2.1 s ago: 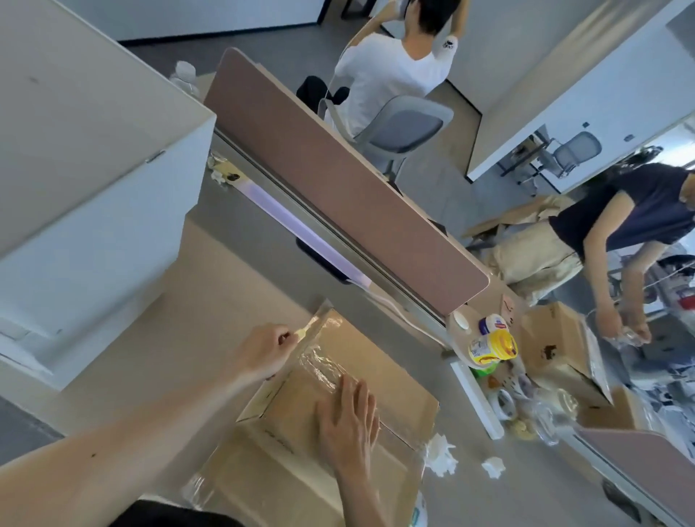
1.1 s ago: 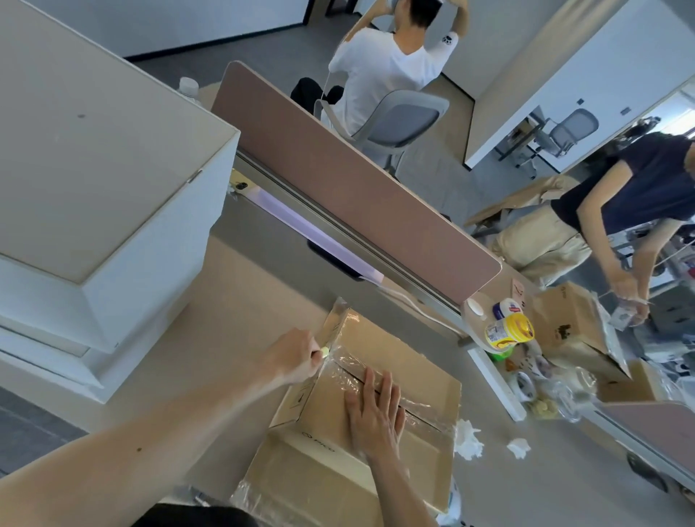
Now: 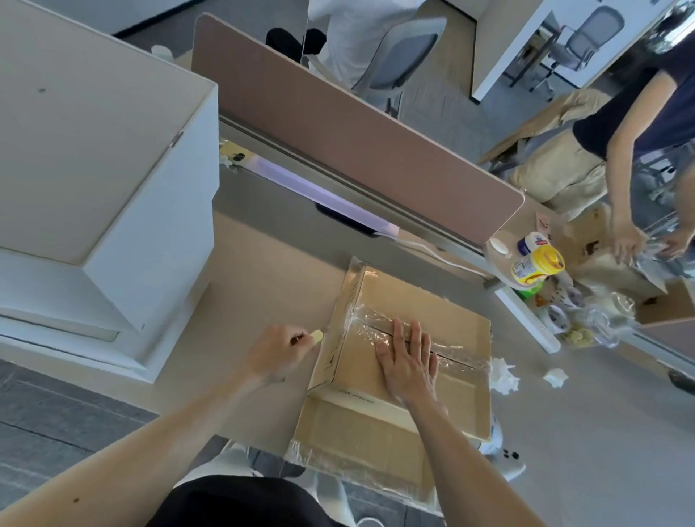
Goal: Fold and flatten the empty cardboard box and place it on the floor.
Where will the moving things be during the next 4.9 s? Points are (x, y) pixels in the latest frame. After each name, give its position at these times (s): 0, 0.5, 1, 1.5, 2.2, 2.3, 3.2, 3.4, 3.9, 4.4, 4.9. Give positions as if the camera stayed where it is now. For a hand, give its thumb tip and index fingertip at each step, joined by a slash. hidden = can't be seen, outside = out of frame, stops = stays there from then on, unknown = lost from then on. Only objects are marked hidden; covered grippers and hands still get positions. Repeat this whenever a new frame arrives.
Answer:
brown PICO cardboard box: (396, 364) (400, 368) (405, 367) (407, 370) (411, 373) (417, 376) (416, 384) (421, 374) (423, 372) (442, 376) (415, 365)
yellow utility knife: (312, 339) (233, 394) (239, 393) stops
left hand: (309, 338)/(297, 359) (233, 390)/(221, 399) (309, 317)/(295, 318) (396, 325)/(410, 284) (399, 327)/(413, 283) (401, 327)/(413, 283) (431, 287)/(422, 282) (434, 245)/(420, 237) (431, 311)/(394, 257) (422, 279)/(414, 246) (336, 259)/(337, 211)
right hand: (380, 341)/(397, 318) (381, 342)/(397, 320) (381, 345)/(399, 319) (403, 368)/(418, 334) (420, 376)/(444, 366) (445, 384)/(460, 397) (435, 406)/(473, 389) (435, 405)/(475, 388) (443, 408)/(474, 401) (550, 424)/(530, 417) (524, 430)/(499, 450)

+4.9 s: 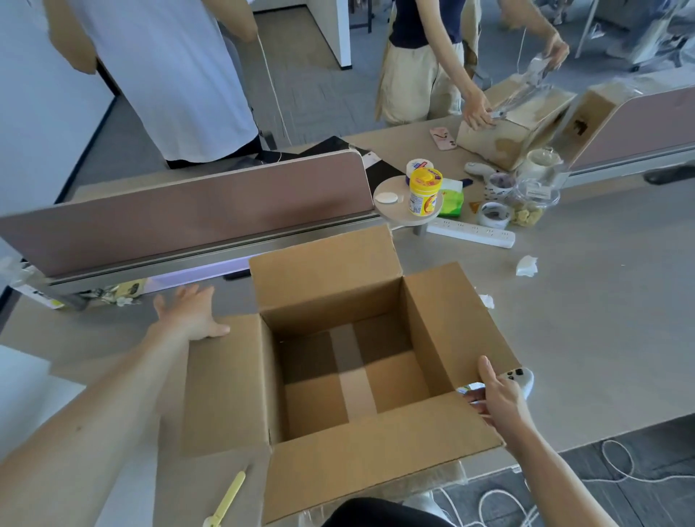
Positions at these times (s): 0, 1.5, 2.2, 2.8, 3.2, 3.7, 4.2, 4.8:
brown PICO cardboard box: (350, 369) (340, 342) (331, 364) (322, 373) (304, 379) (335, 388) (337, 379) (336, 363)
left hand: (227, 329)/(207, 287) (293, 246)/(332, 274) (280, 335)/(292, 331) (257, 356)/(249, 344) (233, 367)/(222, 355) (266, 371)/(256, 362) (289, 335)/(265, 321) (312, 301)/(296, 287)
right hand: (484, 356)/(472, 392) (386, 249)/(384, 271) (298, 327)/(292, 320) (375, 363)/(377, 339) (373, 374)/(398, 354) (404, 381)/(416, 384) (367, 330)/(374, 305) (344, 294)/(354, 277)

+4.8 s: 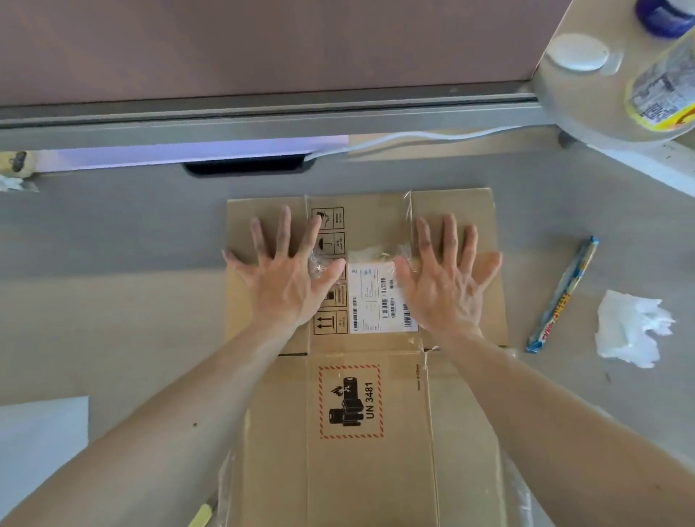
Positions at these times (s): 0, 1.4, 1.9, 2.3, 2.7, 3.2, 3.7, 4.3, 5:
brown PICO cardboard box: (367, 380) (362, 397) (367, 396) (370, 414) (369, 394) (367, 392) (366, 403) (358, 420) hidden
left hand: (340, 257)/(313, 216) (331, 345)/(315, 303) (330, 348)/(315, 305) (329, 484)/(313, 429) (331, 482)/(312, 433) (333, 488)/(316, 434) (246, 367)/(217, 364) (221, 359)/(227, 376) unknown
right hand: (402, 254)/(424, 219) (412, 343)/(433, 304) (410, 345)/(431, 306) (420, 482)/(435, 428) (412, 484)/(432, 434) (411, 484)/(431, 433) (471, 390)/(525, 376) (493, 377)/(508, 386) unknown

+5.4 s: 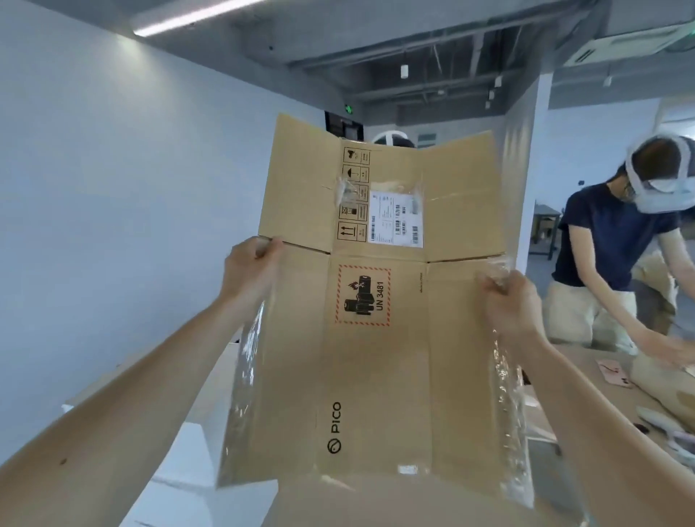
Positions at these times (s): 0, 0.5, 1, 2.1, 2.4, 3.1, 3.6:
brown PICO cardboard box: (378, 304) (124, 242) outside outside outside outside outside
left hand: (277, 240)/(270, 266) outside outside outside outside outside outside
right hand: (484, 273)/(486, 286) (242, 187)/(252, 200) outside outside outside outside outside

